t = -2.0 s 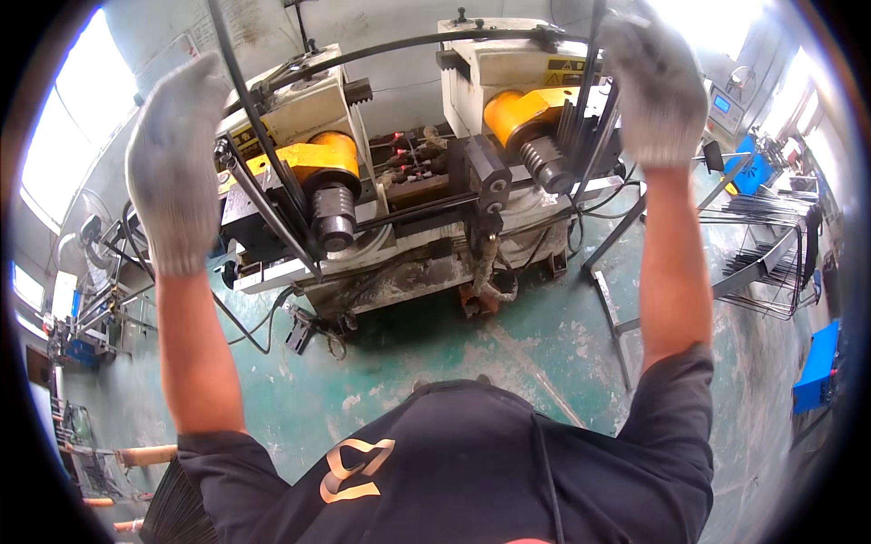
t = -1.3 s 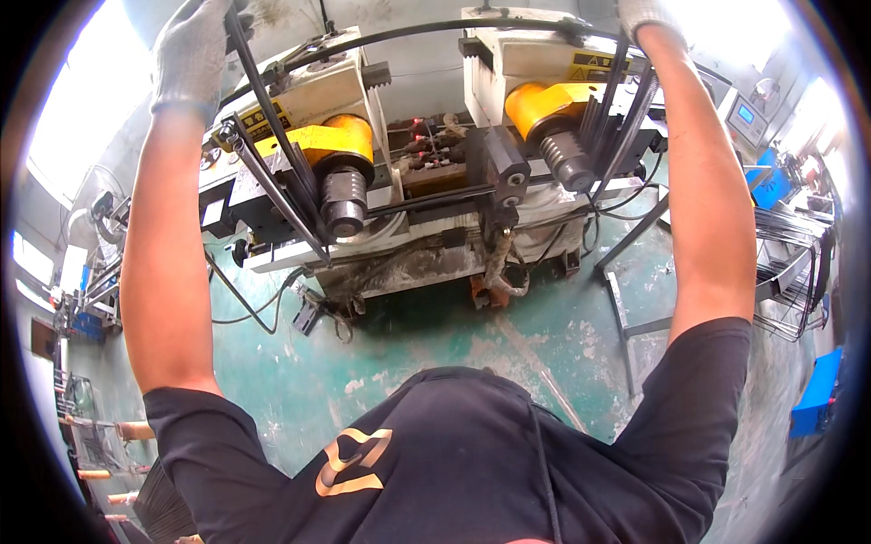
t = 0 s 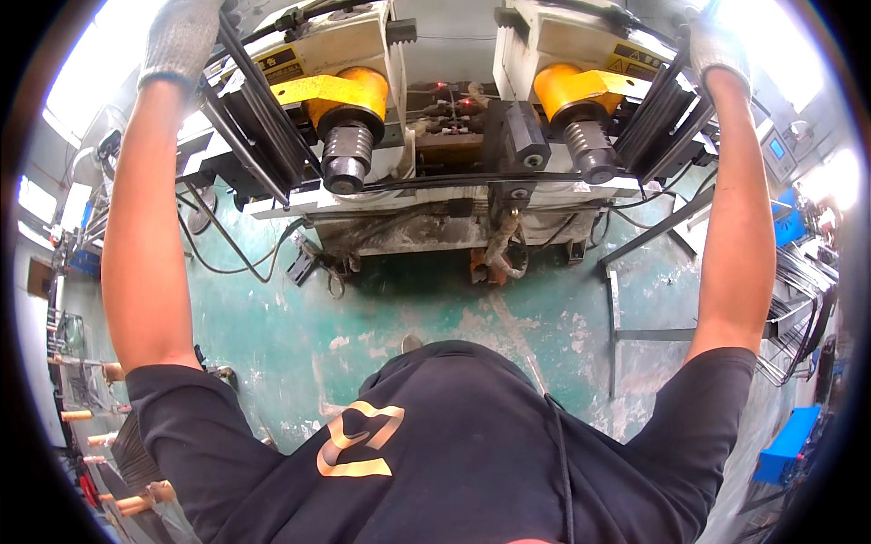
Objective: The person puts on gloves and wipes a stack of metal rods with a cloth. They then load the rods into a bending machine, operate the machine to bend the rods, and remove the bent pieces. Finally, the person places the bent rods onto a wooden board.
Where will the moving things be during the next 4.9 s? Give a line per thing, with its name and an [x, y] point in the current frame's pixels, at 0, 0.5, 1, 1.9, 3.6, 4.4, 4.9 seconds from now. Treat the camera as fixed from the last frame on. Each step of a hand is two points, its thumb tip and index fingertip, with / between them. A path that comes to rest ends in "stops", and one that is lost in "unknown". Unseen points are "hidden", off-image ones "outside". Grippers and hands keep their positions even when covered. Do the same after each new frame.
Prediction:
bent black metal rod: [456, 182] [449, 184] [441, 252] [401, 442] [377, 536] [367, 542] outside
bent black metal rod: [456, 177] [449, 179] [440, 247] [400, 441] [376, 536] [367, 541] outside
left hand: outside [213, 21]/[213, 27] [160, 152]/[144, 143] [289, 459]/[287, 454] outside outside outside
right hand: [680, 27]/[689, 31] [670, 25]/[684, 30] [736, 114]/[746, 105] [499, 427]/[498, 422] outside outside outside

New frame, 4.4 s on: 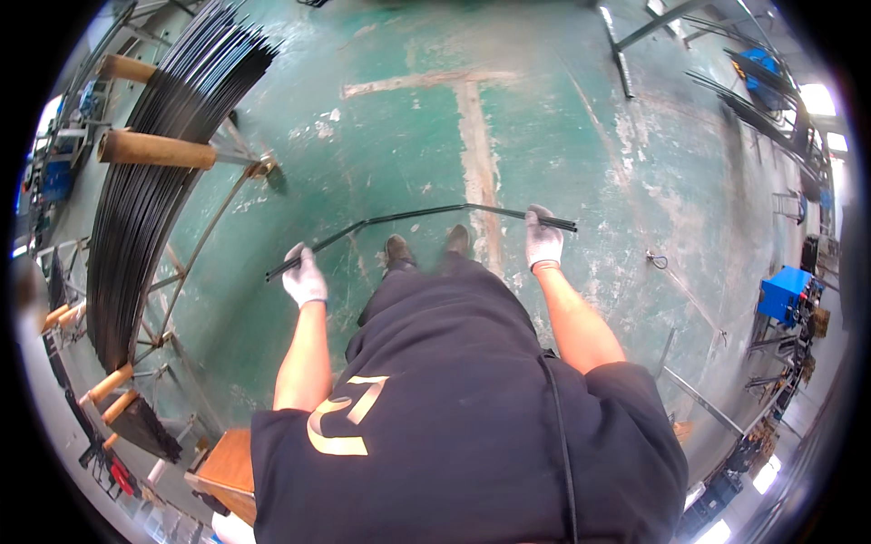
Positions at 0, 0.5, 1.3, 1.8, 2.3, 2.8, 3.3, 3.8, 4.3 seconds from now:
bent black metal rod: [415, 214] [423, 223] [406, 225] [398, 224] [414, 216] [408, 214] [408, 214] [415, 214] [420, 214]
bent black metal rod: [415, 211] [423, 221] [406, 222] [397, 222] [413, 213] [408, 211] [408, 211] [416, 211] [421, 211]
left hand: [306, 250]/[303, 244] [300, 264]/[294, 258] [308, 270]/[297, 261] [310, 270]/[299, 262] [304, 260]/[291, 249] [303, 259]/[292, 250] [303, 262]/[293, 253] [301, 262]/[292, 252] [294, 263]/[286, 253]
right hand: [529, 213]/[532, 209] [546, 233]/[561, 214] [553, 228]/[569, 208] [581, 212]/[573, 199] [595, 206]/[579, 194] [565, 198]/[575, 184] [578, 185]/[579, 187] [578, 191]/[580, 192] [581, 194]/[582, 195]

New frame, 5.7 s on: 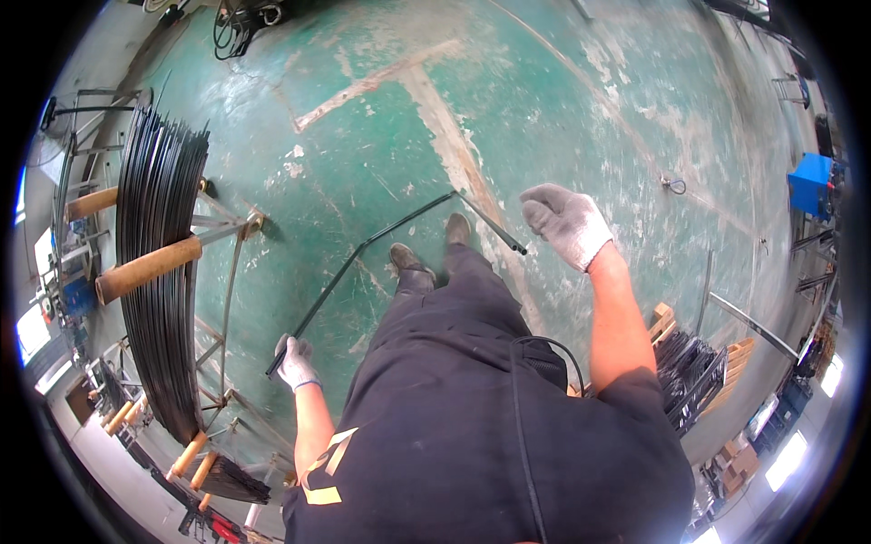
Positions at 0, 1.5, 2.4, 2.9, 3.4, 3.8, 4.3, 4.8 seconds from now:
bent black metal rod: [407, 219] [383, 245] [349, 267] [393, 246] [396, 242] [384, 250] [378, 248] [387, 249]
bent black metal rod: [407, 216] [381, 207] [349, 221] [342, 247] [369, 235] [367, 233] [359, 240] [374, 247]
left hand: [291, 339]/[285, 335] [313, 329]/[310, 325] [334, 322]/[330, 316] [336, 308]/[340, 298] [322, 315]/[327, 308] [338, 318]/[333, 311] [324, 312]/[319, 306] [319, 312]/[314, 308]
right hand: [525, 208]/[528, 202] [556, 124]/[559, 130] [352, 281]/[358, 273] [316, 348]/[325, 339] [315, 352]/[319, 342] [439, 79]/[442, 74] [518, 145]/[519, 140] [548, 212]/[549, 204]

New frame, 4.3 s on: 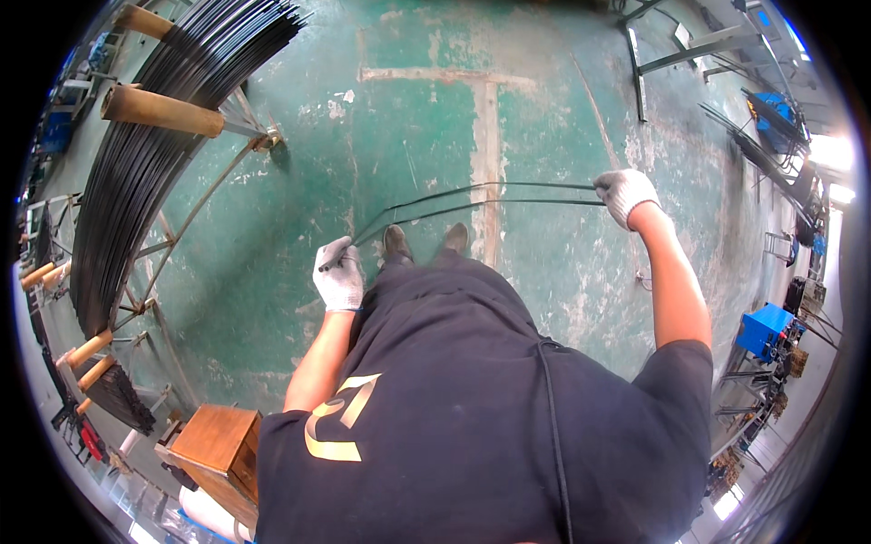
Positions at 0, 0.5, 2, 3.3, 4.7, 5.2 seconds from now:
bent black metal rod: [440, 212] [444, 218] [453, 197] [440, 197] [453, 199] [454, 199]
left hand: [351, 248]/[349, 240] [344, 246]/[342, 240] [318, 227]/[315, 220] [323, 211]/[317, 204] [323, 214]/[313, 202] [318, 209]/[311, 199]
right hand: [603, 189]/[601, 186] [602, 245]/[600, 241] [572, 223]/[573, 220] [573, 213]/[584, 200] [561, 215]/[575, 194] [566, 209]/[567, 197]

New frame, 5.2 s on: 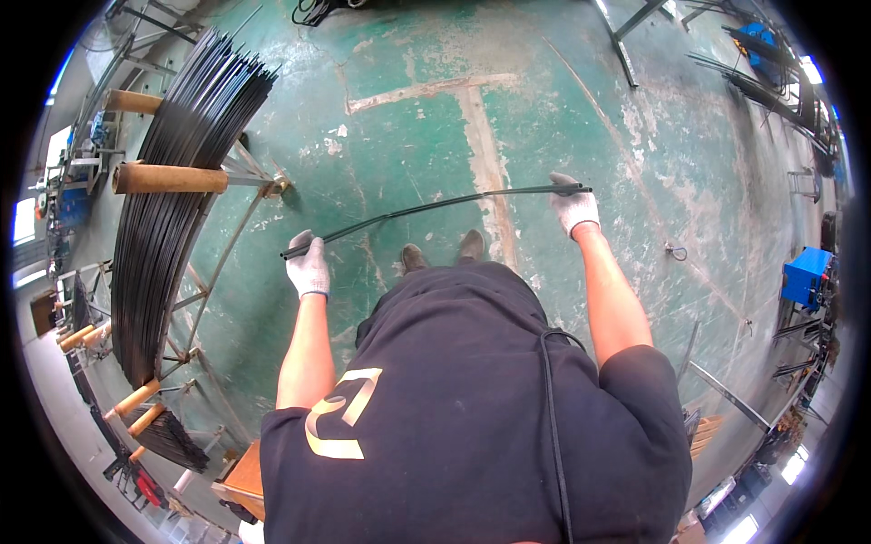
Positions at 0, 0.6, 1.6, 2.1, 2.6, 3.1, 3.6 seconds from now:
bent black metal rod: [435, 205] [431, 207] [415, 210] [432, 206] [435, 209] [440, 210] [428, 214]
bent black metal rod: [435, 203] [431, 205] [415, 208] [432, 203] [435, 206] [440, 208] [428, 211]

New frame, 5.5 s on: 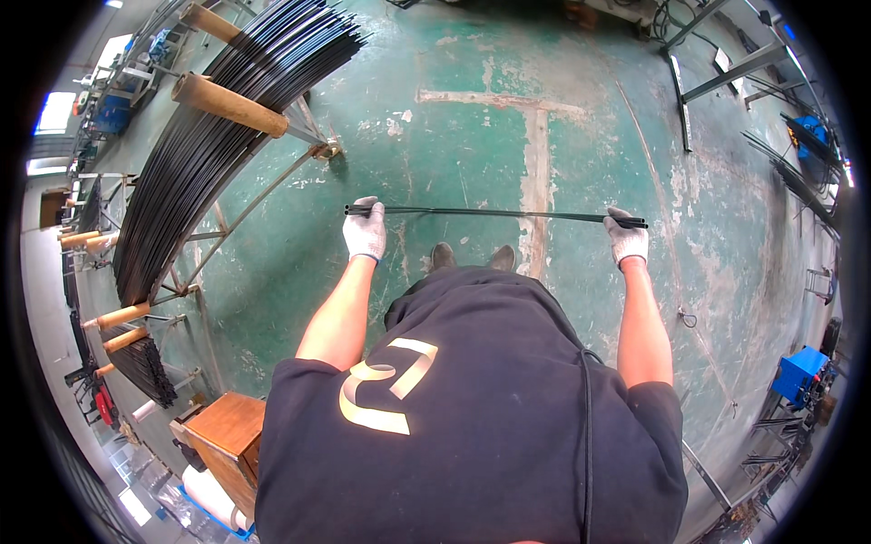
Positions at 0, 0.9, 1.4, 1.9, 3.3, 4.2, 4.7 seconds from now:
bent black metal rod: [476, 212] [478, 213] [482, 213] [493, 214] [503, 216] [503, 216] [496, 215]
bent black metal rod: [476, 209] [478, 210] [482, 211] [493, 211] [504, 214] [505, 213] [497, 212]

